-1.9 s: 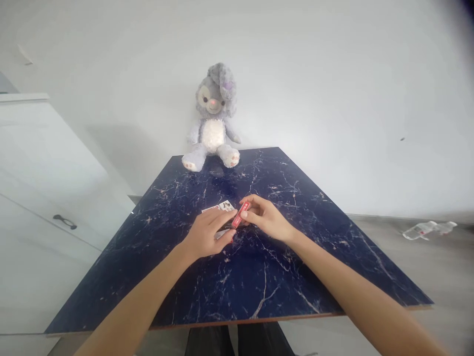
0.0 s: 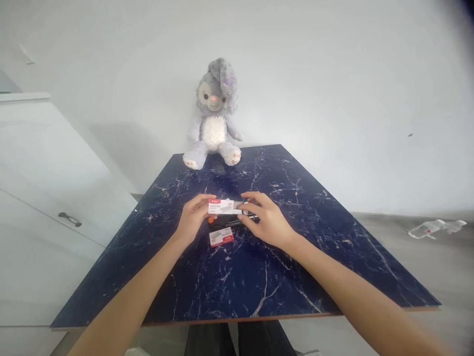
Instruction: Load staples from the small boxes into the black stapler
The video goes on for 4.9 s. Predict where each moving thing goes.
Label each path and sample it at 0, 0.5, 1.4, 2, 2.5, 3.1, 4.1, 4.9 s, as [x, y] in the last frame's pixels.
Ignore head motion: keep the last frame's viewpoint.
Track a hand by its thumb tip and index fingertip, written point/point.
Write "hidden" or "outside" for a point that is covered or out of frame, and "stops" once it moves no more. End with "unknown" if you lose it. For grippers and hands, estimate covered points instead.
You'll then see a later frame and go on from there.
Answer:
red and white staple box: [221, 207] [220, 204] [218, 201] [229, 204] [247, 233] [250, 237] stops
strip of silver staples: [238, 211] [238, 207] [253, 190] [249, 192] [259, 187] [249, 215] stops
left hand: [212, 204]/[214, 199] [212, 201]/[214, 197] [210, 200]/[211, 195] [221, 209]/[223, 198] [243, 245]/[244, 226] [211, 204]/[215, 205] [220, 213]/[225, 211] [221, 227]/[224, 211]
right hand: [243, 215]/[237, 209] [243, 213]/[240, 209] [256, 193]/[260, 196] [249, 201]/[251, 202] [262, 190]/[258, 187] [251, 216]/[248, 215] [252, 217]/[249, 217] [258, 209]/[252, 207]

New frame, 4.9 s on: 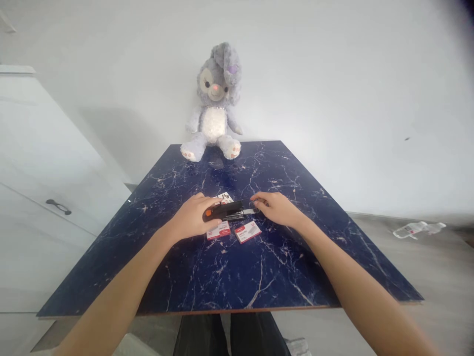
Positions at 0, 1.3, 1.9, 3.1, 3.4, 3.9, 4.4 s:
right hand: [257, 204]/[250, 202] [248, 209]/[243, 208] [249, 209]/[245, 209] [248, 209]/[245, 210] [247, 209]/[245, 210] [247, 209]/[247, 212] [244, 214]/[257, 219]

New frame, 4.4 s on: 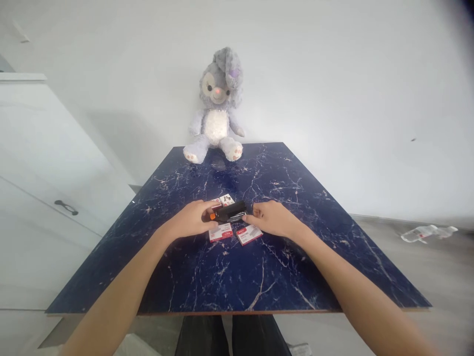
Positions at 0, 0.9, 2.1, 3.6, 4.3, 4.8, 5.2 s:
red and white staple box: [249, 234] [263, 200] [238, 226] hidden hidden hidden hidden
red and white staple box: [215, 201] [215, 201] [209, 205] [240, 225] [242, 230] [245, 229] [248, 227]
small white box with dark picture: [227, 200] [227, 200] [227, 200] [227, 200] [238, 208] [240, 209] [242, 207]
black stapler with orange button: [227, 212] [245, 213] [245, 213] [251, 215] stops
left hand: [217, 224]/[222, 208] [215, 247]/[225, 226] [211, 205]/[215, 197] [239, 233]/[240, 204] [236, 232]/[234, 198] [239, 247]/[234, 199] [242, 242]/[233, 204]
right hand: [246, 216]/[259, 221] [261, 204]/[265, 195] [241, 238]/[235, 224] [253, 195]/[248, 195] [257, 193]/[251, 196] stops

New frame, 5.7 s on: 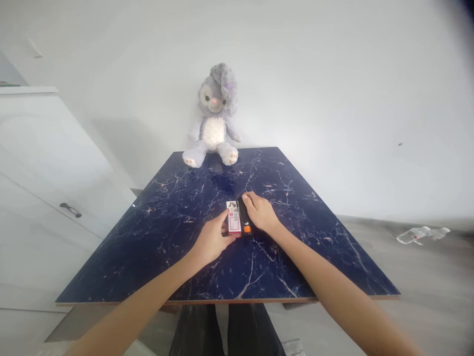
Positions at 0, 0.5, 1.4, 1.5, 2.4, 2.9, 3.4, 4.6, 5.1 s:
red and white staple box: [234, 222] [282, 194] [287, 185] [285, 179] [282, 189] [282, 189] [282, 189] [156, 198] [157, 197]
small white box with dark picture: [232, 207] [273, 185] [278, 180] [278, 180] [278, 180] [278, 180] [278, 180] [181, 185] [185, 186]
black stapler with orange button: [244, 215] [283, 188] [296, 185] [295, 180] [295, 183] [296, 182] [285, 186] [189, 193] [190, 199]
left hand: [238, 237]/[235, 208] [278, 210]/[276, 187] [236, 201]/[238, 192] [235, 200]/[238, 192] [236, 202]/[239, 197] [233, 200]/[236, 194] [221, 205]/[225, 199] [176, 203]/[179, 187] [174, 209]/[181, 190]
right hand: [247, 195]/[243, 199] [282, 187]/[286, 186] [282, 196]/[292, 174] [280, 193]/[288, 176] [296, 183]/[299, 176] [295, 183]/[298, 185] [284, 187]/[285, 196] [190, 199]/[191, 183] [206, 198]/[199, 191]

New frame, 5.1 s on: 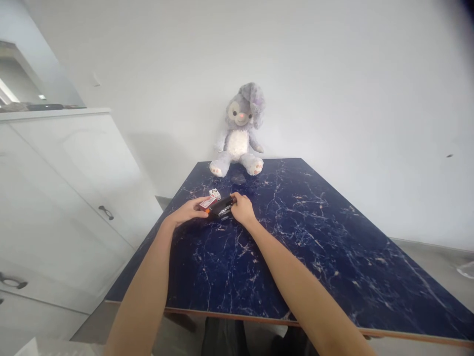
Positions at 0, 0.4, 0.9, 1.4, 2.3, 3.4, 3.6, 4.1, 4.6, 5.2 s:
red and white staple box: [208, 202] [210, 202] [212, 203] [205, 198] [213, 190] [248, 205] stops
black stapler with orange button: [221, 207] [223, 208] [225, 210] [245, 213] [245, 213] [245, 213] [245, 213] [245, 213] hidden hidden
left hand: [209, 215]/[213, 198] [212, 207]/[212, 197] [207, 202]/[207, 201] [199, 196]/[198, 193] [206, 193]/[205, 188] [234, 207]/[235, 200] [235, 207]/[236, 200] [237, 207]/[237, 203] stops
right hand: [237, 206]/[230, 199] [246, 209]/[240, 198] [247, 211]/[238, 209] [257, 200]/[256, 197] [256, 199]/[255, 197] [259, 195]/[257, 191] [256, 197]/[254, 196] [256, 198]/[255, 198] [255, 199]/[253, 199] [255, 199]/[251, 199]

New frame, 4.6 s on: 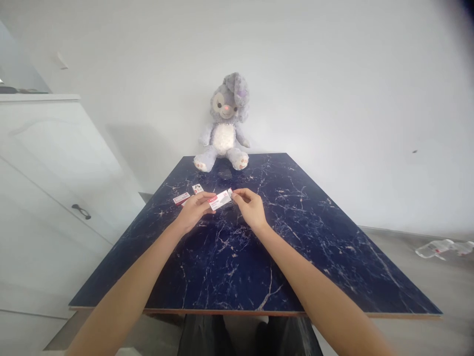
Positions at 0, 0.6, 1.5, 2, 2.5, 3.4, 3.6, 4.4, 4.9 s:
red and white staple box: [220, 201] [222, 201] [219, 203] [185, 199] [186, 200] [188, 200] [190, 202] hidden hidden
black stapler with orange button: hidden hidden hidden [205, 205] [206, 205] [215, 207] [215, 208] [215, 208] [211, 207]
left hand: [215, 202]/[216, 197] [216, 204]/[219, 197] [214, 208]/[217, 195] [184, 202]/[185, 198] [201, 209]/[203, 195] [184, 201]/[185, 197] [196, 207]/[195, 200] [188, 201]/[188, 196] [192, 196]/[192, 189]
right hand: [234, 195]/[232, 195] [234, 195]/[231, 195] [229, 199]/[228, 199] [229, 210]/[231, 197] [223, 214]/[228, 194] [226, 213]/[227, 196] [226, 214]/[226, 196] [223, 217]/[226, 197] [218, 220]/[220, 199]

